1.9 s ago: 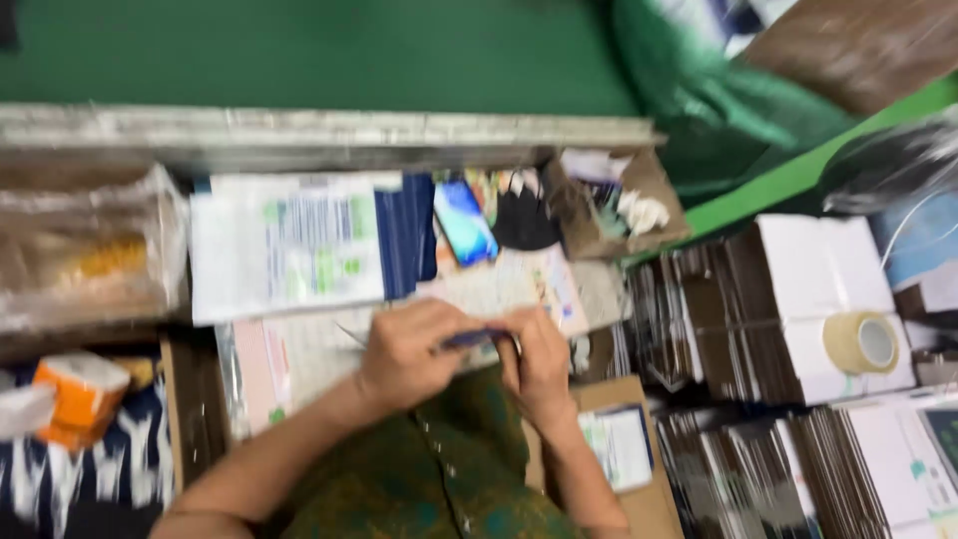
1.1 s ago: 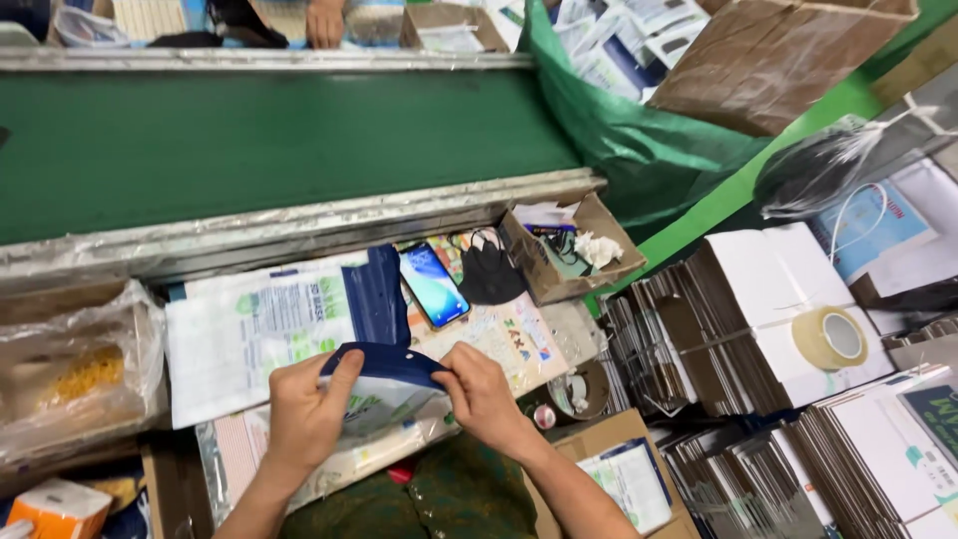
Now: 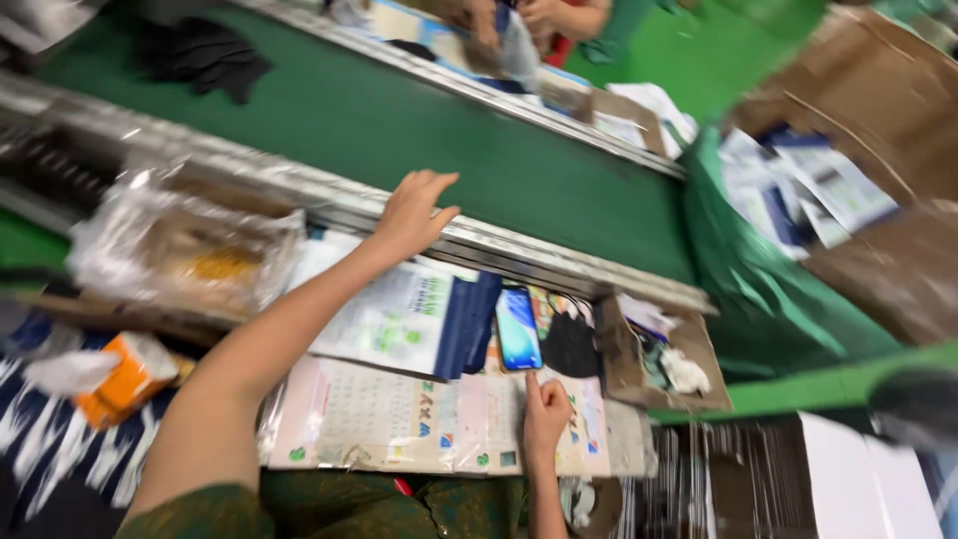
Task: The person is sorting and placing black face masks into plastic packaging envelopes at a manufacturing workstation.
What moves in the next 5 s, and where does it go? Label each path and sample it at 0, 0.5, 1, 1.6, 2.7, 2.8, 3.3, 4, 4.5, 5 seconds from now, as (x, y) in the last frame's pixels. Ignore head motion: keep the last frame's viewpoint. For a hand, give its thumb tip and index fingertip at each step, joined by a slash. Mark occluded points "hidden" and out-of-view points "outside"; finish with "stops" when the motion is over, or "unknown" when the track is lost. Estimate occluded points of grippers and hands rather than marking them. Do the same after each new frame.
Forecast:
bunch of black face masks: (202, 57) (202, 57) (402, 118) (454, 318) (557, 352) (501, 362) (481, 389) (501, 382) (491, 422) (482, 419)
left hand: (453, 211)/(453, 176) (375, 150)/(344, 71) (386, 152)/(389, 137) (426, 311)/(440, 311) (220, 412)/(233, 393) (382, 464)/(394, 394) (429, 406)/(423, 370) (442, 396)/(449, 367) (470, 469)/(469, 375) (469, 439)/(462, 378)
right hand: (530, 376)/(544, 406) (535, 391)/(545, 403) (530, 381)/(547, 377) (491, 331)/(495, 314) (573, 381)/(563, 362) (525, 389)/(518, 368) (536, 393)/(549, 367) (516, 417)/(533, 409) (468, 462)/(499, 414) (477, 457)/(492, 425)

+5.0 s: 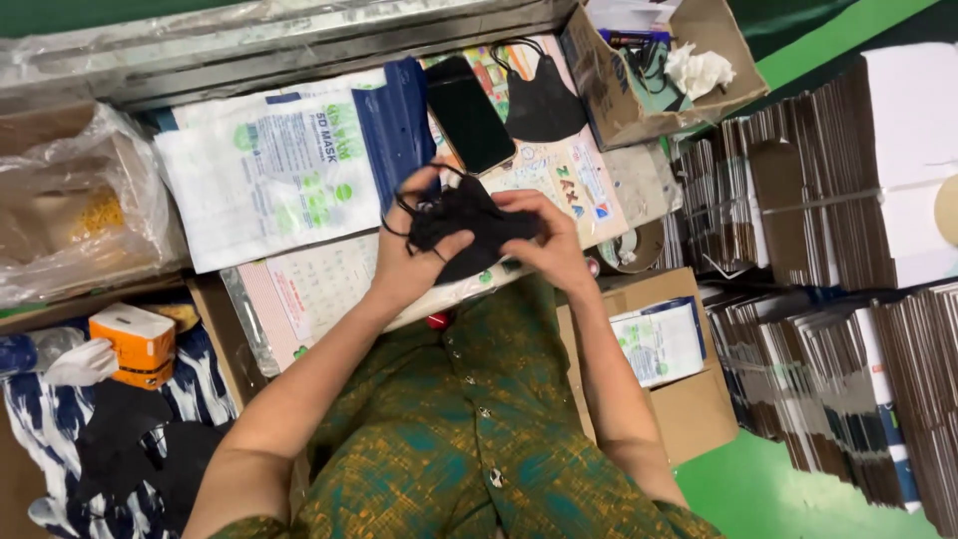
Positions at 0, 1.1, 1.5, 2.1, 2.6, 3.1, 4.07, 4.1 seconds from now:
bunch of black face masks: (467, 228) (486, 219) (501, 260) (535, 173) (495, 184) (426, 164) hidden hidden
white and blue mask pouch: (281, 175) (281, 175) (281, 175) (257, 185) (275, 154) (319, 172) (456, 211) (456, 212)
left hand: (474, 240)/(440, 172) (477, 243)/(475, 207) (469, 257)/(488, 243) (369, 161)/(334, 136) (349, 137)/(336, 133) (391, 150)/(353, 87) (498, 202)/(489, 165) (495, 201)/(488, 165)
right hand: (496, 247)/(502, 208) (499, 243)/(523, 167) (474, 235)/(475, 166) (505, 202)/(528, 165) (474, 214)/(492, 173) (434, 171)/(448, 122) (523, 200)/(507, 182) (522, 200)/(508, 179)

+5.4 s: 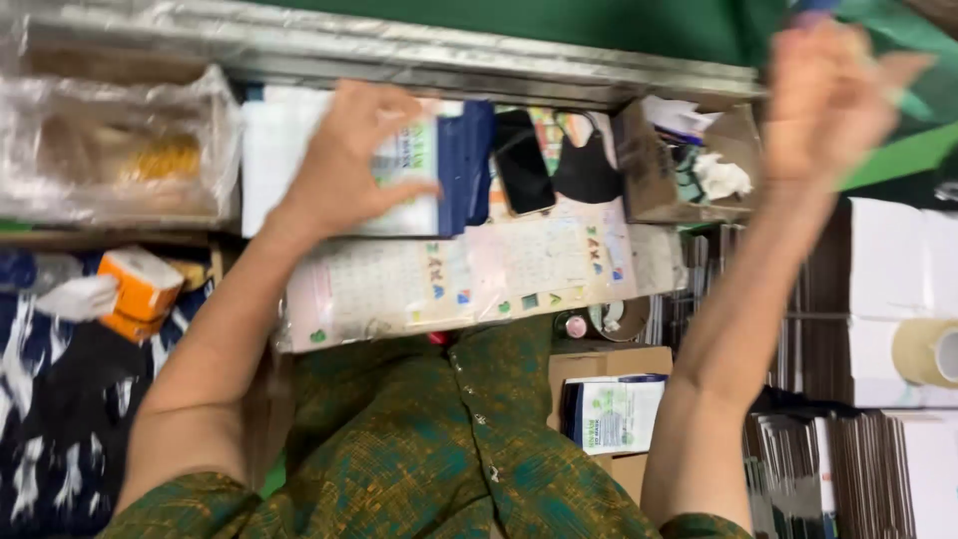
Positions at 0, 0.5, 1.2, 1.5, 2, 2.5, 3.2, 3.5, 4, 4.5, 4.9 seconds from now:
white and blue mask pouch: (356, 169) (353, 146) (363, 134) (363, 134) (343, 138) (343, 138) (343, 138) (343, 138) (343, 138) (335, 142) (361, 156)
bunch of black face masks: hidden hidden hidden hidden outside (475, 154) (524, 212) (496, 250) (484, 267) (530, 217) (541, 204)
left hand: (436, 189)/(421, 103) (402, 209)/(413, 156) (367, 233)/(407, 160) (378, 216)/(415, 143) outside (448, 147)/(452, 98) (508, 286)/(507, 225) (482, 271)/(478, 232) (473, 290)/(487, 241) (426, 131)/(422, 127) (444, 172)/(437, 159)
right hand: (836, 75)/(789, 79) (604, 162)/(587, 156) (530, 195)/(518, 190) (525, 205)/(513, 201) (543, 209)/(532, 202) (509, 141)/(543, 65) (558, 232)/(566, 221) (514, 274)/(574, 210) (470, 287)/(486, 229) (502, 241)/(523, 214) (520, 220)/(539, 202)

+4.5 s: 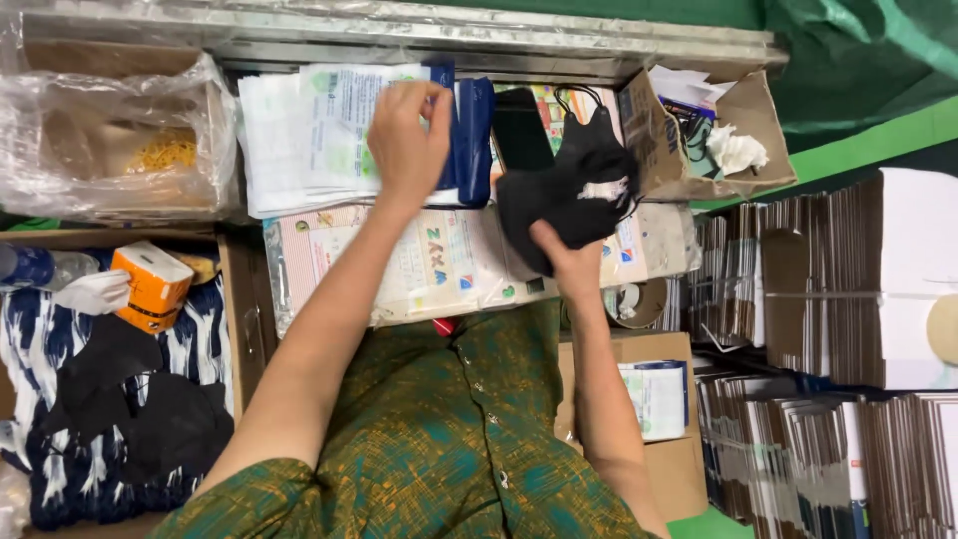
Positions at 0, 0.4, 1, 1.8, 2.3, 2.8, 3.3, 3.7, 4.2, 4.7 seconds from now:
white and blue mask pouch: (371, 132) (396, 146) (453, 169) (520, 233) (549, 223) (593, 239) (615, 65) outside hidden hidden
bunch of black face masks: (563, 207) (575, 193) (555, 181) hidden hidden hidden hidden hidden hidden hidden
left hand: (458, 118)/(454, 115) (475, 161)/(468, 148) (496, 177)/(499, 168) (561, 231)/(576, 140) (570, 218)/(574, 185) (585, 206)/(589, 194) (561, 97)/outside (497, 48)/outside outside outside
right hand: (534, 231)/(556, 203) (553, 209)/(573, 190) (534, 193)/(550, 175) (558, 241)/(571, 236) (585, 224)/(597, 196) (619, 229)/(629, 216) (736, 87)/(717, 90) (776, 59)/(737, 62) (622, 163)/(632, 182) (586, 146)/(613, 132)

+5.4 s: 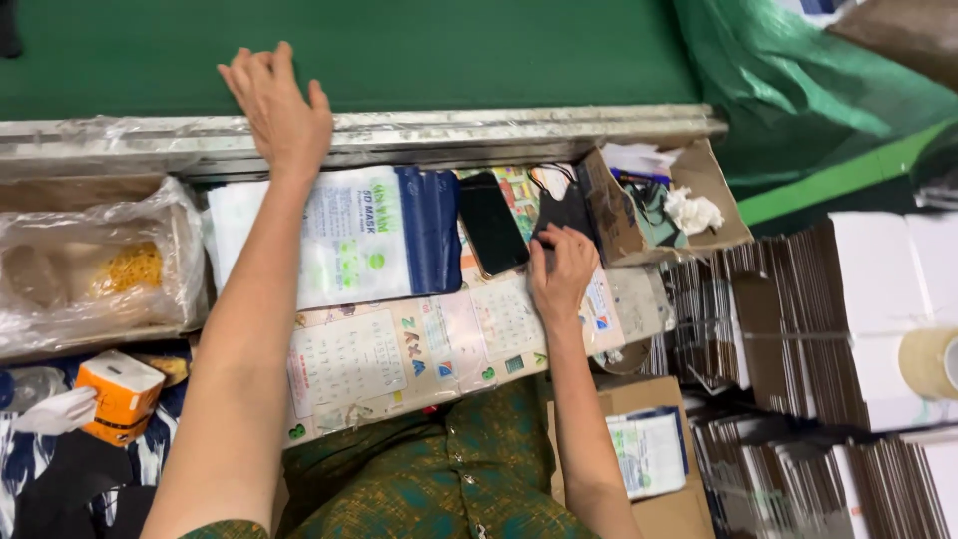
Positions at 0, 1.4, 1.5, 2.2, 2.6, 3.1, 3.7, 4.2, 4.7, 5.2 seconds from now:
white and blue mask pouch: (332, 240) (332, 240) (332, 240) (332, 240) (332, 240) (332, 240) (332, 240) (290, 283) (297, 266) (318, 269)
bunch of black face masks: hidden (292, 50) (343, 90) (618, 278) (515, 300) (502, 358) (500, 369) (516, 304) (520, 299) (475, 288)
left hand: (313, 91)/(285, 49) (276, 64)/(272, 62) (321, 106)/(326, 105) (452, 345)/(454, 299) (495, 343)/(489, 310) (500, 385)/(472, 297) (482, 378)/(493, 305) (410, 253)/(393, 241) (361, 258)/(343, 245) (374, 271)/(374, 267)
right hand: (536, 244)/(548, 234) (551, 248)/(555, 236) (549, 234)/(559, 209) (612, 297)/(628, 277) (532, 349)/(598, 303) (506, 368)/(515, 325) (494, 370)/(494, 317) (492, 337)/(509, 312) (491, 331)/(512, 308) (449, 325)/(469, 281)

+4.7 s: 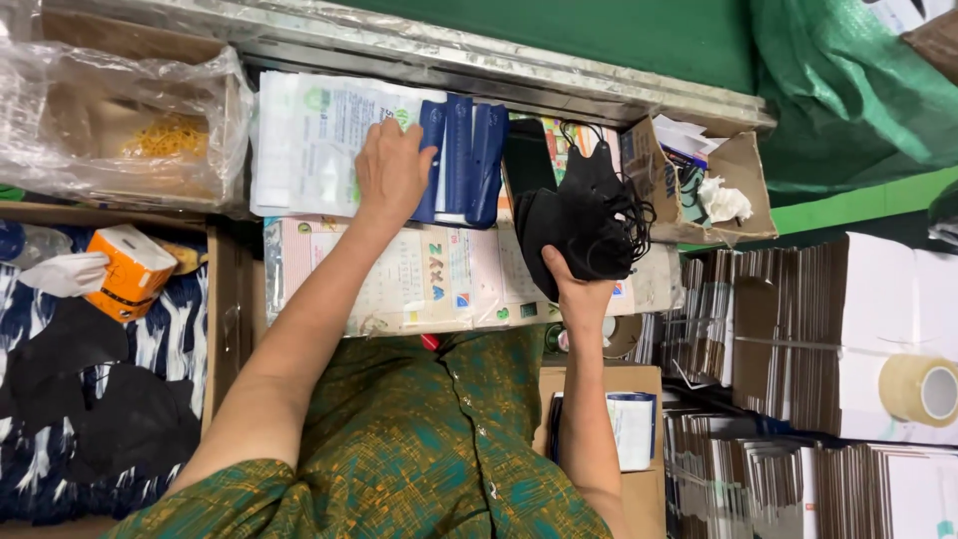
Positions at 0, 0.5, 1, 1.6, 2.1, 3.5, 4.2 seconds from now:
white and blue mask pouch: (367, 150) (382, 171) (444, 223) (503, 286) (481, 413) outside hidden
bunch of black face masks: (581, 228) (542, 207) (531, 246) hidden hidden hidden hidden
left hand: (432, 155)/(418, 138) (441, 172)/(440, 168) (508, 202)/(520, 144) (561, 271)/(579, 215) (546, 287)/(531, 236) (462, 178)/(448, 81) (446, 166)/(447, 101)
right hand: (546, 252)/(569, 236) (512, 236)/(535, 200) (541, 245)/(537, 215) (550, 267)/(555, 259) (563, 283)/(559, 272) outside (648, 198)/(634, 230)

